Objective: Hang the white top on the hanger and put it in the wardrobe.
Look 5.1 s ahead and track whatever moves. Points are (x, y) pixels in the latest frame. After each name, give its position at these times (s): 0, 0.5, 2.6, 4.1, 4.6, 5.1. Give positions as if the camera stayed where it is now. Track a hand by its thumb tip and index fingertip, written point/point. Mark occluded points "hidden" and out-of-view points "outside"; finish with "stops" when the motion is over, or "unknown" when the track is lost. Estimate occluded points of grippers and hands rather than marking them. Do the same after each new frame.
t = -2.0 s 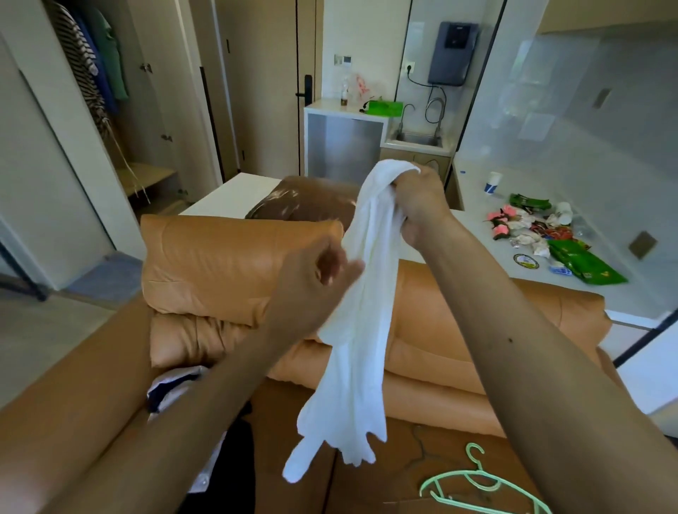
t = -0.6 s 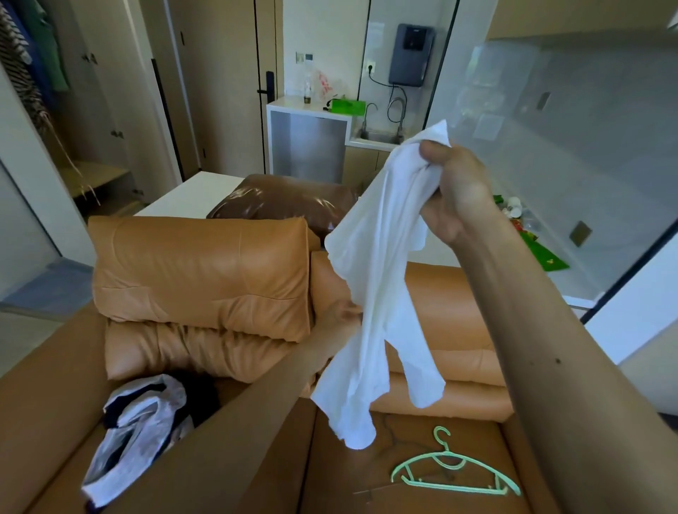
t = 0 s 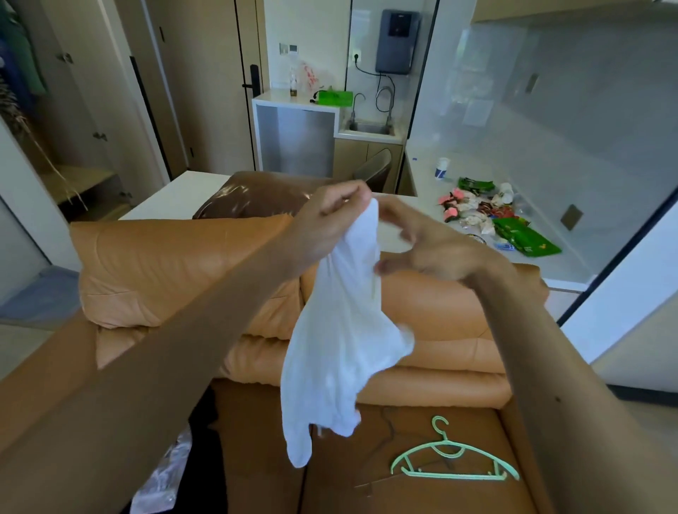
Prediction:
white top: (339, 329) (358, 298) hidden hidden hidden (289, 308)
green plastic hanger: (450, 453) (450, 453) hidden hidden (372, 283) (331, 251)
left hand: (366, 195)/(368, 221) (303, 241)/(304, 238) unknown
right hand: (375, 273)/(360, 218) (419, 194)/(417, 188) unknown

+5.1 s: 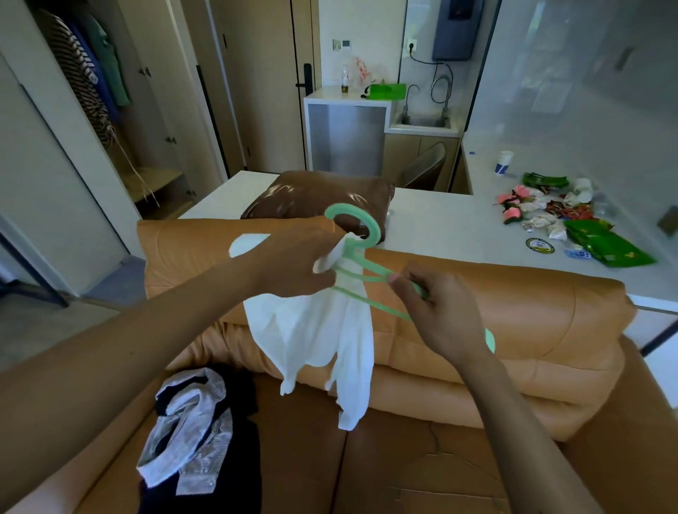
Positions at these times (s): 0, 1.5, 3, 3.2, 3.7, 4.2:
white top: (315, 323) (307, 304) (347, 301) (348, 301) (356, 277) (370, 286)
green plastic hanger: (355, 270) (264, 189) (328, 237) (348, 222) (378, 180) (365, 168)
left hand: (342, 275)/(340, 254) (265, 167)/(270, 194) (321, 217)/(318, 227) (272, 185)/(276, 184) (294, 189)/(295, 156) (293, 156)/(293, 178)
right hand: (391, 274)/(410, 303) (439, 302)/(433, 298) (421, 238)/(440, 256) (442, 240)/(465, 267) (485, 217)/(499, 245) (548, 209)/(528, 198)

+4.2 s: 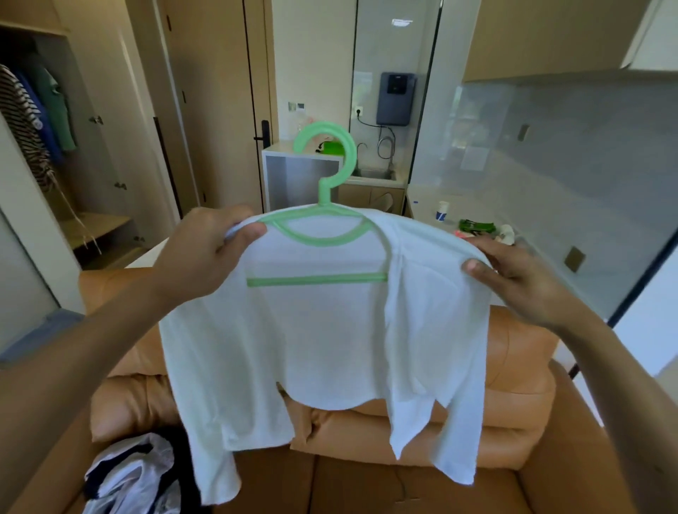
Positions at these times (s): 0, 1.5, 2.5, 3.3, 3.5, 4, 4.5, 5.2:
white top: (328, 329) (144, 450) hidden outside outside outside outside outside
green plastic hanger: (321, 228) (75, 313) hidden outside outside outside outside (6, 132)
left hand: (259, 219)/(259, 236) outside unknown
right hand: (463, 259)/(450, 250) (228, 306)/(265, 316) unknown

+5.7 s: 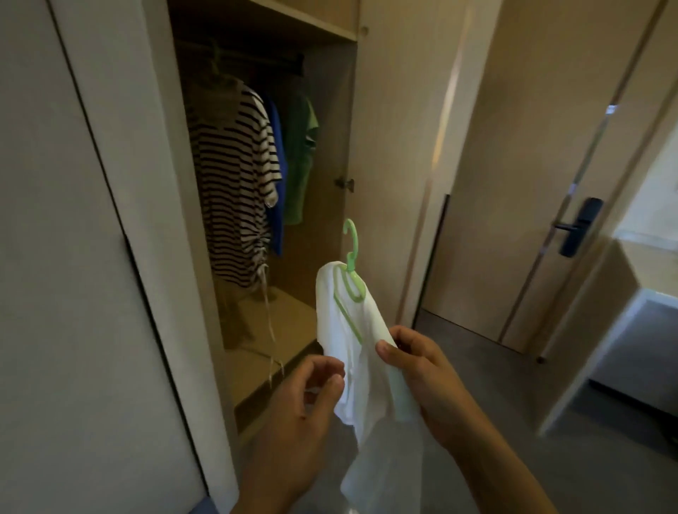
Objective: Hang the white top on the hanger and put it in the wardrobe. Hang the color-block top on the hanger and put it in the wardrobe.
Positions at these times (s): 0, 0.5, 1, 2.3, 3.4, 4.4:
white top: (371, 382) (321, 230) (262, 158) (230, 156) hidden hidden
green plastic hanger: (351, 284) (296, 181) (239, 95) (207, 58) hidden hidden
left hand: (342, 367)/(345, 364) (303, 228)/(306, 228) (244, 134)/(249, 138) (234, 101)/(238, 105) (429, 380)/(393, 408) unknown
right hand: (375, 343)/(369, 347) (322, 204)/(322, 209) (252, 96)/(246, 106) (211, 66)/(210, 72) (351, 404)/(339, 416) unknown

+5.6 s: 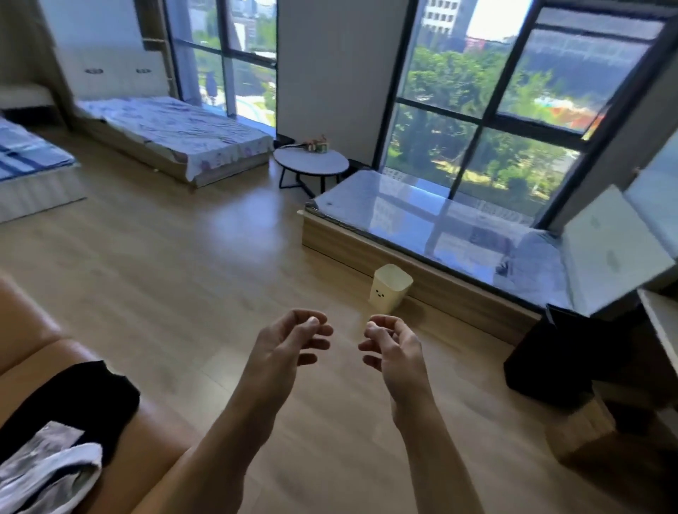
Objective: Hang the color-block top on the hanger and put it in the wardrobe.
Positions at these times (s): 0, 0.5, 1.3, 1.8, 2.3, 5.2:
left hand: (310, 320)/(327, 322) (275, 206)/(285, 208) (82, 162)/(91, 163) outside outside unknown
right hand: (371, 322)/(366, 320) (306, 206)/(303, 206) (93, 166)/(88, 167) outside outside outside

